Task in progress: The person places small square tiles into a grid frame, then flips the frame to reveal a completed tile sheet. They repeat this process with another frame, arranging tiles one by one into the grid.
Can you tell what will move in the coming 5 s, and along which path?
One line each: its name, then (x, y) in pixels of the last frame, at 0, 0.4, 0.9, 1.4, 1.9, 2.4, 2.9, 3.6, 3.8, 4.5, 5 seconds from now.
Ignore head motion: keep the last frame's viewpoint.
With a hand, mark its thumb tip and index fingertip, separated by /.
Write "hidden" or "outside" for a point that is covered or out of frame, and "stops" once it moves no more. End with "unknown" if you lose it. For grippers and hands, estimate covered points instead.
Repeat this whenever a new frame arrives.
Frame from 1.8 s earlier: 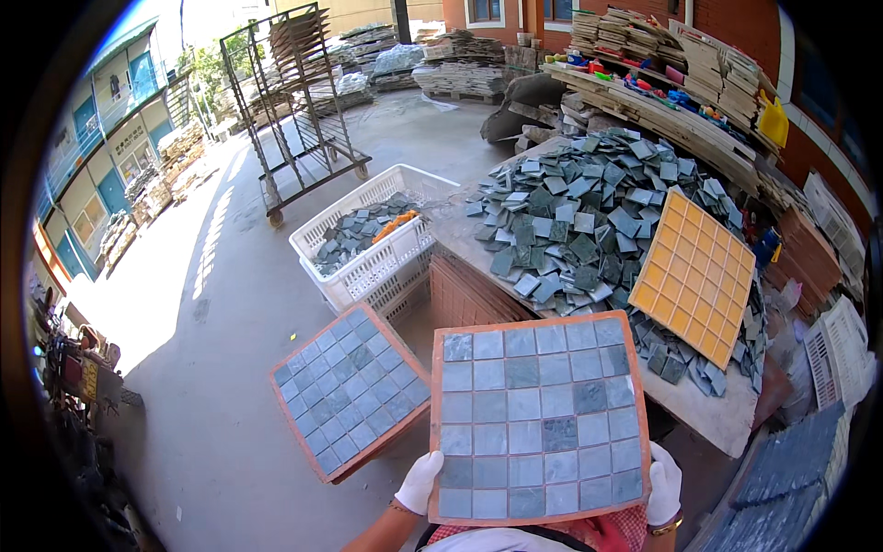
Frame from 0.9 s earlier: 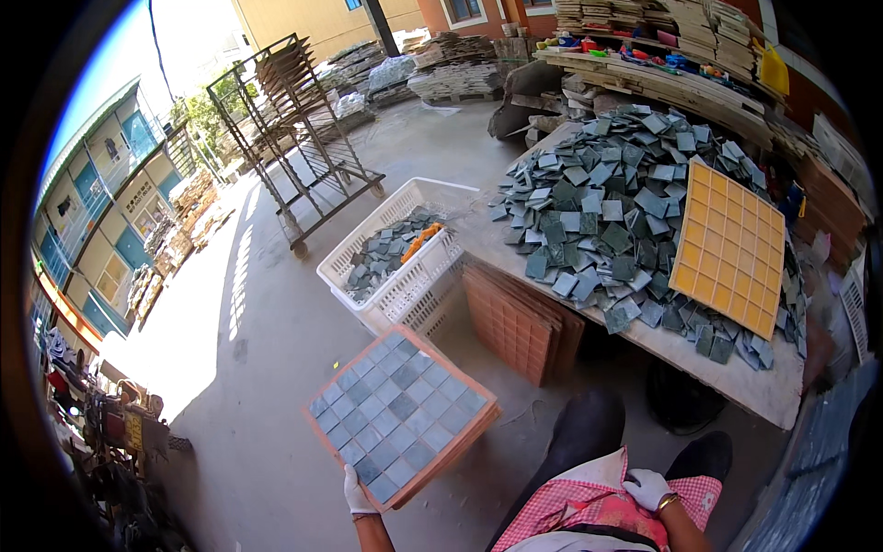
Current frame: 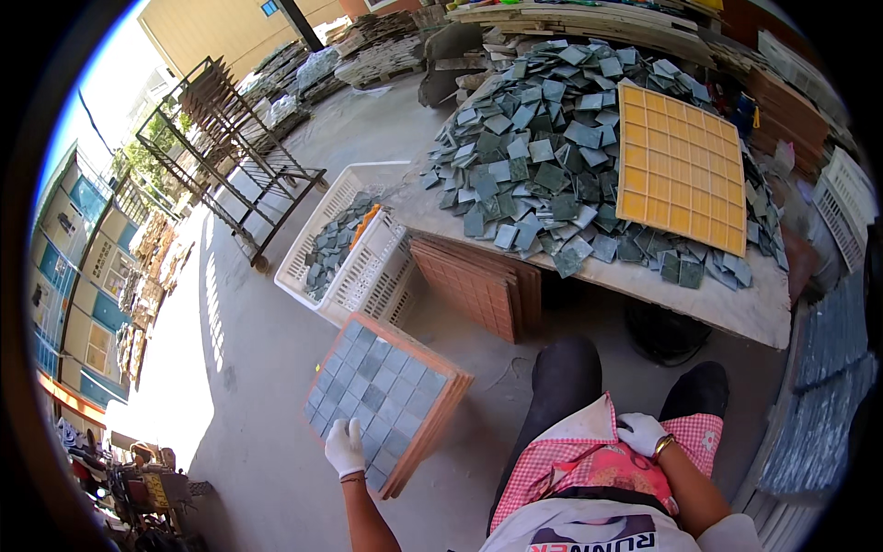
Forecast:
brown grid frame filled with tiles: (375, 400) (371, 370) stops
yellow grid frame: (680, 166) (680, 166) (692, 161) (681, 346) (660, 369) (637, 355) (676, 349) (649, 349) (670, 351) (666, 344) (666, 344)
scooped bunch of grey-green tiles: hidden hidden hidden hidden hidden hidden hidden hidden hidden (666, 211) (670, 241)
left hand: (355, 421)/(350, 430) (593, 401)/(591, 392) (596, 400)/(596, 389) (590, 368)/(595, 361) (575, 367)/(576, 369) (553, 277)/(545, 247) (628, 283)/(630, 277) (624, 308)/(632, 288) (631, 313)/(633, 291) (653, 198)/(643, 175) (674, 227)/(665, 214)
right hand: (613, 432)/(616, 424) (664, 334)/(652, 321) (717, 206)/(706, 203) (676, 448)/(669, 428) (662, 450)/(649, 437) (621, 460)/(610, 455) (656, 468)/(634, 436) (687, 408)/(710, 388) (703, 386)/(728, 366) (685, 183)/(701, 167) (683, 234)/(683, 216)

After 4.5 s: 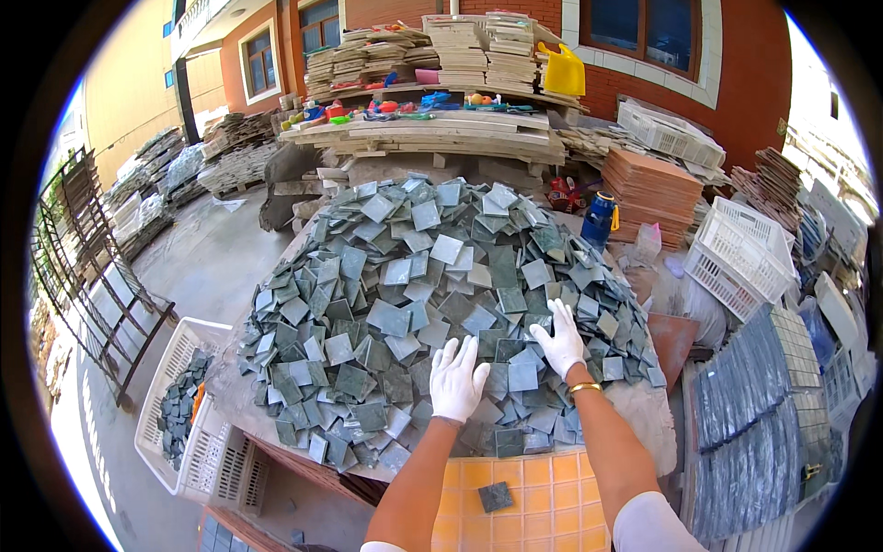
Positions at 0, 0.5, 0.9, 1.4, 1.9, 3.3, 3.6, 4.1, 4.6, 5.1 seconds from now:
scooped bunch of grey-green tiles: (508, 370) (514, 406) (515, 481) (510, 486) (512, 487) (507, 543) (505, 544) (506, 543) (517, 547) (510, 537)
left hand: (488, 368)/(473, 341) (515, 401)/(505, 380) (500, 463)/(492, 423) (482, 394)/(455, 359) (478, 416)/(477, 391) (507, 489)/(501, 450) (508, 545)/(504, 508) (494, 549)/(488, 513) (503, 512)/(496, 475) outside/(494, 543)
right hand: (530, 332)/(550, 305) (527, 407)/(527, 382) (533, 458)/(534, 422) (504, 396)/(514, 360) (504, 420)/(499, 389) (516, 486)/(522, 450) outside/(508, 527) outside/(512, 547) (541, 498)/(544, 466) outside/(539, 532)

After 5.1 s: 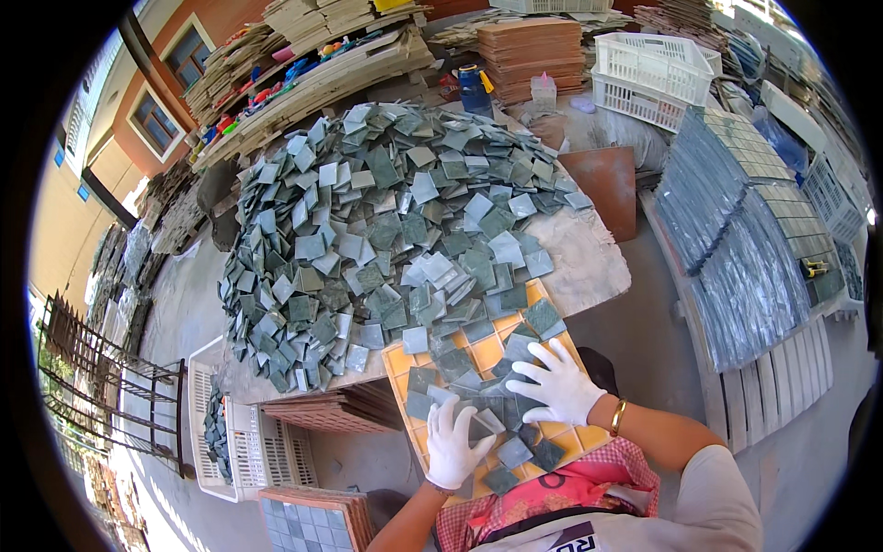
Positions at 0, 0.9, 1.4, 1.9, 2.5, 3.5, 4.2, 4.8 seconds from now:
small dark square tile: hidden hidden hidden hidden hidden (442, 452) (452, 487) (456, 492)
left hand: (488, 436)/(471, 409) (467, 462)/(433, 432) (471, 496)/(448, 471) (501, 489)/(479, 461) (512, 492)/(498, 465) (429, 455)/(433, 445) (459, 500)/(447, 475) (492, 510)/(484, 474)
right hand: (527, 418)/(512, 387) (573, 414)/(571, 384) (524, 481)/(497, 453) (532, 459)/(510, 440) (560, 395)/(555, 396) (546, 433)/(539, 415) (569, 427)/(562, 412) (568, 419)/(561, 406)

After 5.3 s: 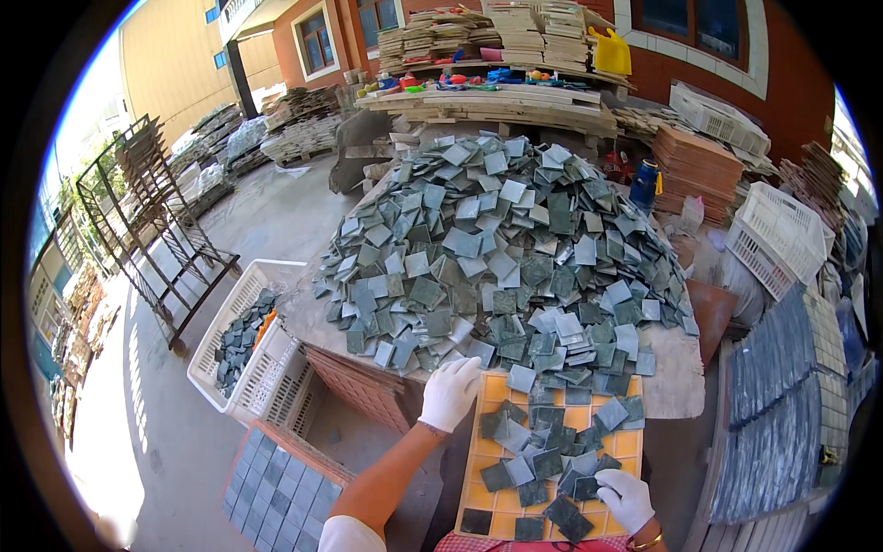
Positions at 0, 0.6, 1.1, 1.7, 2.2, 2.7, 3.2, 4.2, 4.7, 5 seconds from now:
left hand: (483, 385)/(477, 362) (478, 329)/(477, 308) (484, 327)/(477, 326) (553, 459)/(558, 437) (457, 482)/(464, 472) (516, 544)/(524, 514) (491, 539)/(498, 511) (511, 522)/(513, 498) (522, 511)/(526, 484) (520, 541)/(530, 513)
right hand: (602, 492)/(602, 478) (621, 488)/(622, 475) (626, 489)/(627, 478) (594, 461)/(599, 439) (613, 520)/(616, 503) (593, 537)/(609, 512) (590, 541)/(589, 515) (556, 528)/(567, 500) (561, 536)/(563, 517) (596, 509)/(606, 483)

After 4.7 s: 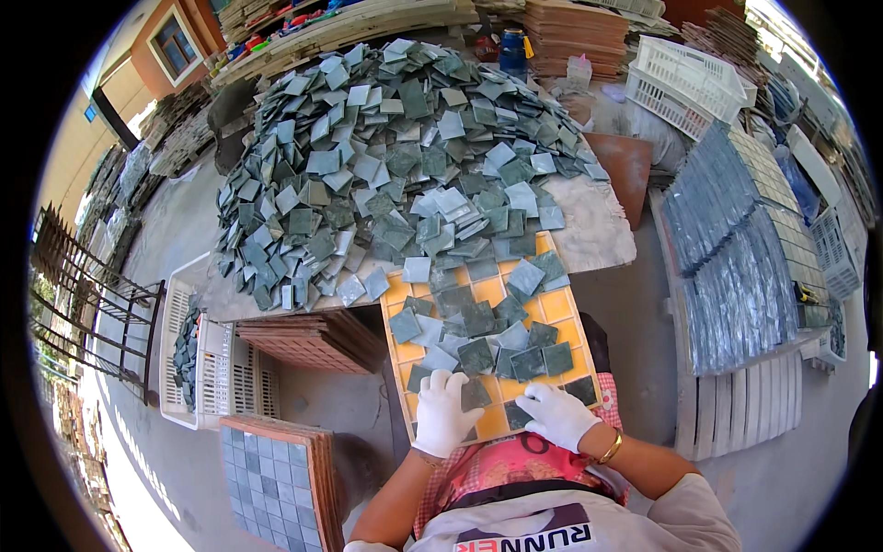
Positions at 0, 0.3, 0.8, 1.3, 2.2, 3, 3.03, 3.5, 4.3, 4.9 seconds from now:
small dark green square tile: (557, 359) (555, 361) (582, 356) (570, 369) hidden (571, 365) stops
left hand: (476, 411)/(466, 380) (488, 443)/(484, 410) (484, 442)/(486, 413) (530, 393)/(525, 354) (508, 415)/(501, 383) (520, 405)/(514, 378) (520, 405)/(514, 378) (498, 406)/(493, 385) (453, 417)/(441, 386) (457, 428)/(452, 400)
right hand: (529, 426)/(522, 405) (554, 388)/(553, 356) (581, 372)/(579, 344) (573, 382)/(564, 361) (553, 397)/(546, 374) (571, 328)/(563, 317) (573, 327)/(566, 316) (563, 353)/(557, 327) (528, 357)/(519, 354) (491, 415)/(487, 393)

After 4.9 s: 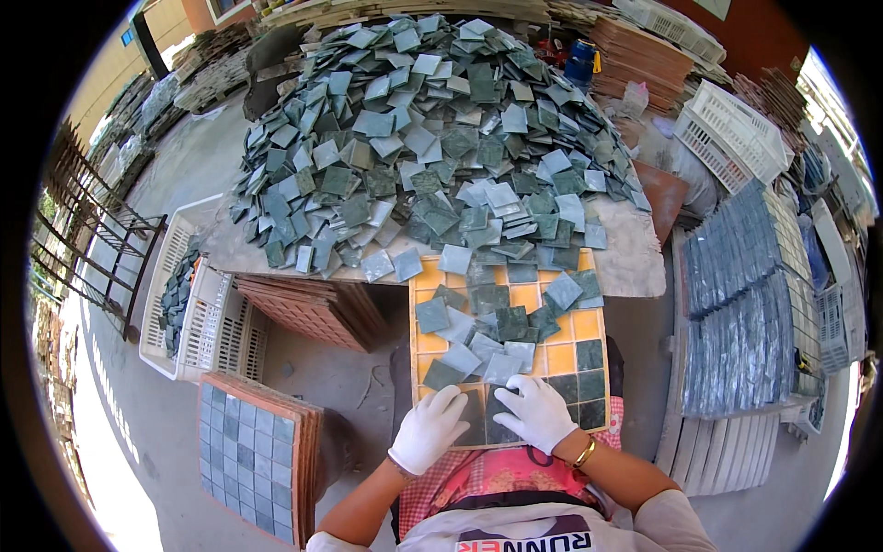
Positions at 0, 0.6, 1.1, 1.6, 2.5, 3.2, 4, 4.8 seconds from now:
small mottled green square tile: hidden (505, 383) (506, 382) (520, 405) (393, 379) hidden hidden hidden
small green square tile: (443, 375) (441, 378) (434, 380) (434, 380) (434, 380) (437, 382) (435, 402) (421, 416)
left hand: (464, 428)/(465, 398) (471, 420)/(472, 393) (466, 416)/(469, 392) (493, 425)/(501, 397) (375, 386)/(379, 369) (438, 401)/(434, 358) (433, 422)/(430, 387) (412, 413)/(417, 403)
right hand: (501, 419)/(502, 397) (509, 399)/(508, 373) (513, 399)/(511, 373) (535, 420)/(530, 401) (522, 442)/(524, 419) (509, 377)/(500, 346) (499, 413)/(497, 389) (474, 393)/(471, 373)

